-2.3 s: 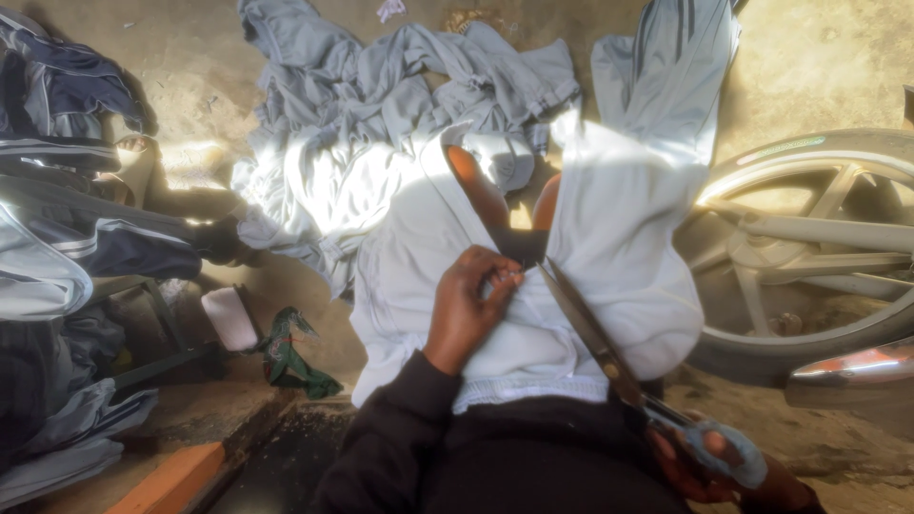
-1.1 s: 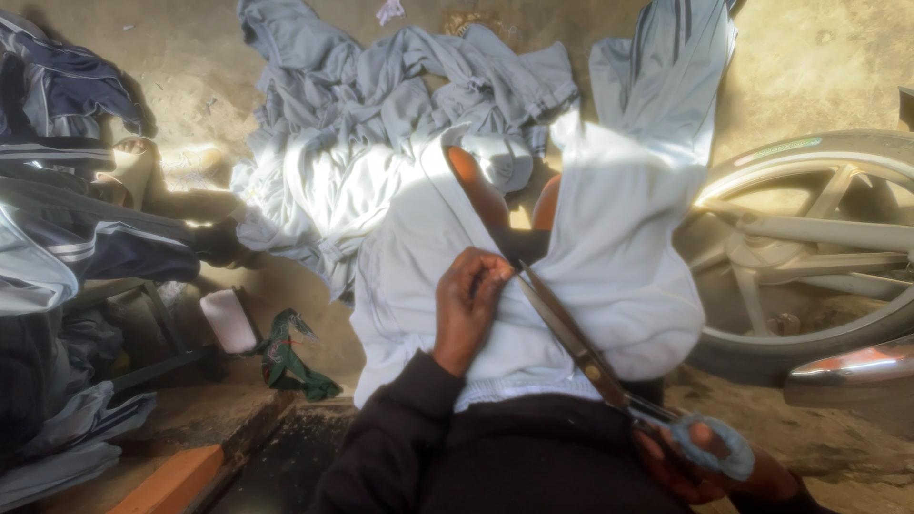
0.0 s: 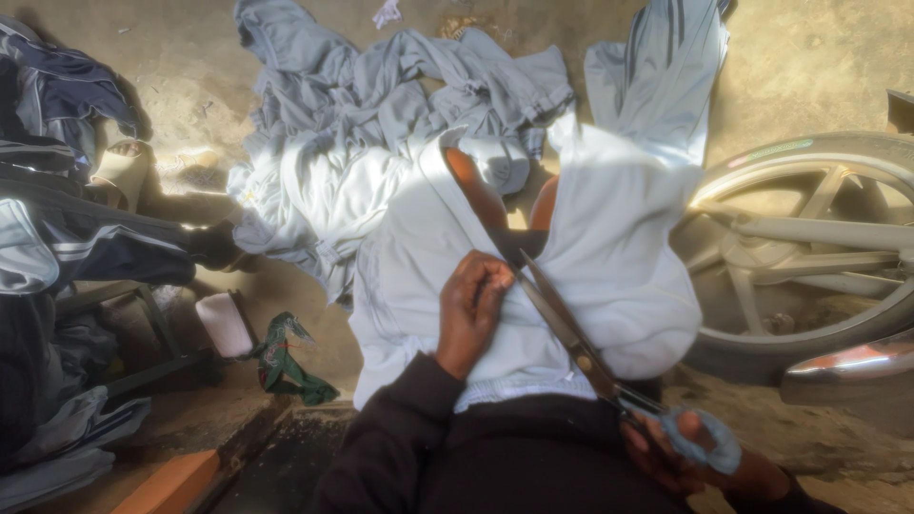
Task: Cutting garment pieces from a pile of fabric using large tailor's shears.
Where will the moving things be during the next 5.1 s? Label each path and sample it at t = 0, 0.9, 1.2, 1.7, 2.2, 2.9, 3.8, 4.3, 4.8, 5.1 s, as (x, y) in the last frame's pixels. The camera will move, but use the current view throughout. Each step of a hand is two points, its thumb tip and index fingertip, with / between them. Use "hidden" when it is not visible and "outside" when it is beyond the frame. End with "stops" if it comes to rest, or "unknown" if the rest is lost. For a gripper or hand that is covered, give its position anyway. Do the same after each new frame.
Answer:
large tailor's shears with blue-wrapped handle: (603, 380) (596, 393) (581, 380) (575, 374) (658, 189) (653, 142) (831, 183) (610, 245) (578, 292) (631, 178)
light blue track trousers: (534, 311) (528, 313) (526, 317) (525, 316) (527, 311) (497, 294) (522, 313) (519, 310) (531, 298) (515, 317)
left hand: (502, 274)/(508, 284) (499, 272)/(499, 282) (499, 273)/(499, 283) (496, 273)/(498, 282) (500, 299)/(465, 211) (576, 357)/(566, 364) (585, 316)/(584, 282) (545, 261)/(568, 262) (605, 244)/(593, 215) (572, 246)/(581, 244)
right hand: (693, 418)/(641, 450) (690, 435)/(665, 467) (674, 414)/(644, 449) (642, 405)/(617, 444) (607, 269)/(649, 254) (584, 223)/(621, 217) (719, 263)/(753, 261) (588, 309)/(609, 307) (584, 371)/(600, 360) (579, 283)/(587, 275)

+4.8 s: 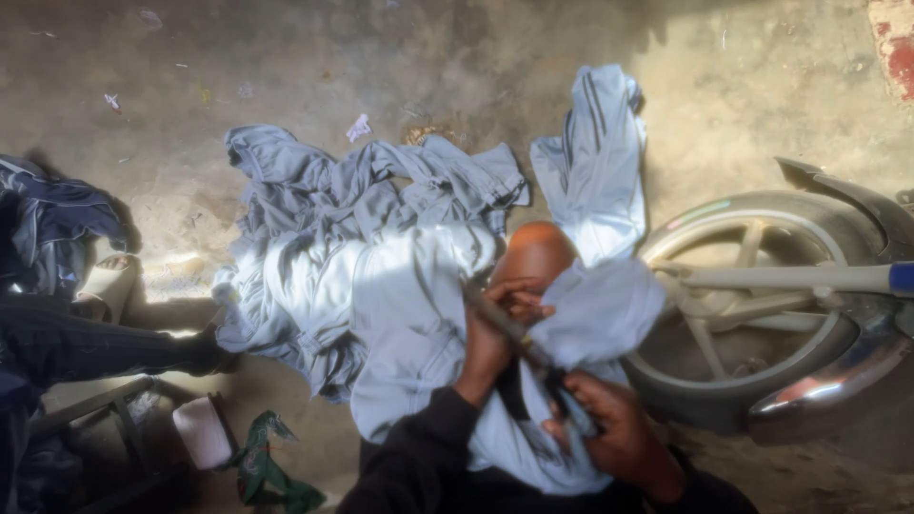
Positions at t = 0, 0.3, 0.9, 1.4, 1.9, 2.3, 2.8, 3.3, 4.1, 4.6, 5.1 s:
large tailor's shears with blue-wrapped handle: (531, 354) (556, 254) (602, 269) (606, 272) (674, 247) (631, 259) (630, 256) (632, 257) (628, 272) (647, 274) (643, 278)
light blue track trousers: (493, 364) (482, 384) (485, 373) (488, 364) (497, 357) (491, 363) (490, 355) (504, 355) (495, 366) (497, 359) (494, 358)
left hand: (550, 310)/(538, 285) (526, 314)/(533, 311) (547, 309)/(536, 303) (493, 320)/(464, 292) (602, 439)/(622, 409) (543, 327)/(547, 325) (538, 352)/(545, 316) (369, 184)/(323, 156) (539, 343)/(554, 329) (572, 285)/(567, 289) (517, 275)/(494, 255)
right hand: (546, 427)/(558, 414) (528, 345)/(536, 338) (569, 348)/(572, 354) (563, 339)/(568, 331) (602, 323)/(615, 327) (584, 301)/(560, 312) (583, 303)/(563, 314) (587, 298)/(561, 313) (601, 310)/(598, 315) (601, 323)/(601, 323) (602, 330)/(602, 325)

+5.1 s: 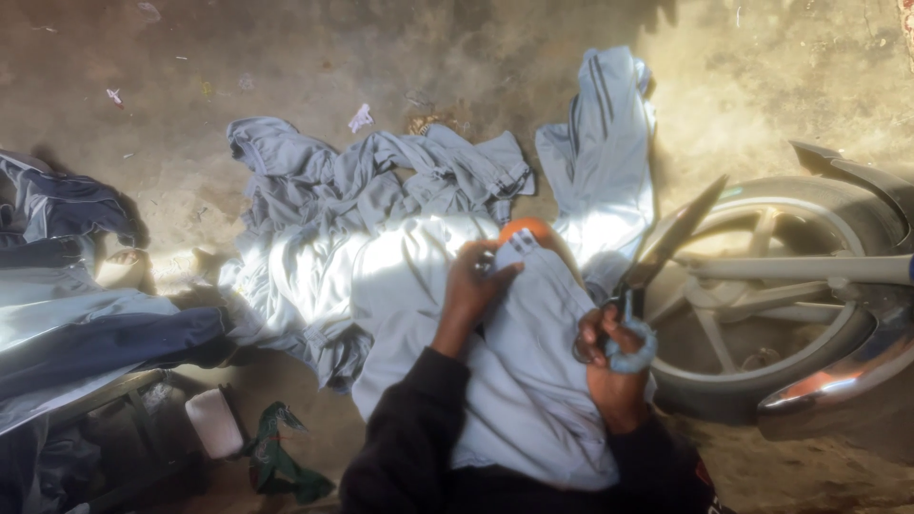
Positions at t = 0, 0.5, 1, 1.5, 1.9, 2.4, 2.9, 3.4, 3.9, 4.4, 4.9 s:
large tailor's shears with blue-wrapped handle: (650, 268) (607, 237) (674, 233) (641, 272) (661, 271) (657, 252) (639, 220) (658, 174) (645, 261) (648, 264) (585, 259)
light blue track trousers: (497, 350) (493, 347) (497, 346) (503, 352) (500, 351) (497, 356) (500, 349) (504, 349) (522, 349) (509, 359) (493, 348)
left hand: (521, 266)/(497, 245) (498, 279)/(489, 288) (396, 237)/(402, 238) (535, 301)/(544, 283) (505, 277)/(520, 261) (546, 348)/(536, 346) (537, 308)/(506, 252) (578, 255)/(577, 265) (510, 246)/(505, 252) (536, 322)/(548, 273) (549, 300)/(537, 281)
right hand: (607, 321)/(607, 317) (579, 287)/(579, 283) (625, 303)/(630, 294) (596, 351)/(622, 346) (602, 341)/(629, 339) (587, 317)/(616, 309) (582, 283)/(610, 276) (580, 262)/(617, 243) (619, 335)/(638, 312) (615, 330)/(638, 316) (550, 313)/(562, 308)

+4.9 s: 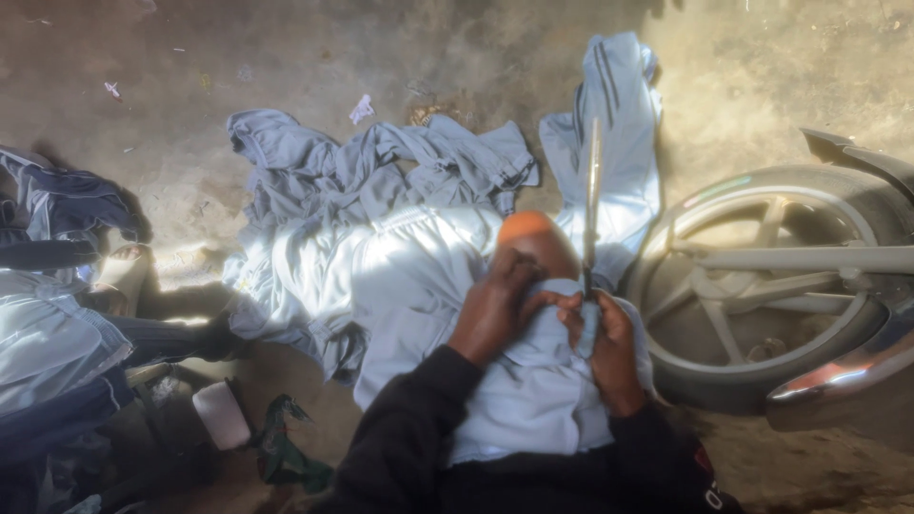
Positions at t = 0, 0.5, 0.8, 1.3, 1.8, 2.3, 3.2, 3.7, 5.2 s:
large tailor's shears with blue-wrapped handle: (590, 254) (626, 221) (684, 174) (669, 266) (540, 301) (502, 294) (541, 275) (438, 214) (447, 293)
light blue track trousers: (497, 346) (496, 322) (493, 320) (460, 377) (455, 378) (431, 390) (457, 376) (470, 338) (472, 356)
left hand: (553, 296)/(541, 276) (423, 193)/(405, 177) (347, 220)/(337, 198) (363, 391)/(373, 382) (473, 379)/(467, 358) (351, 389)/(352, 389) (429, 329)/(432, 330) (381, 323)/(365, 318) (334, 284)/(352, 286)
right hand: (554, 310)/(567, 304) (601, 306)/(624, 281) (635, 268)/(657, 256) (622, 371)/(642, 364) (527, 395)/(538, 385) (504, 388)/(509, 373) (536, 370)/(544, 356) (460, 278)/(464, 257) (434, 364)/(436, 358)

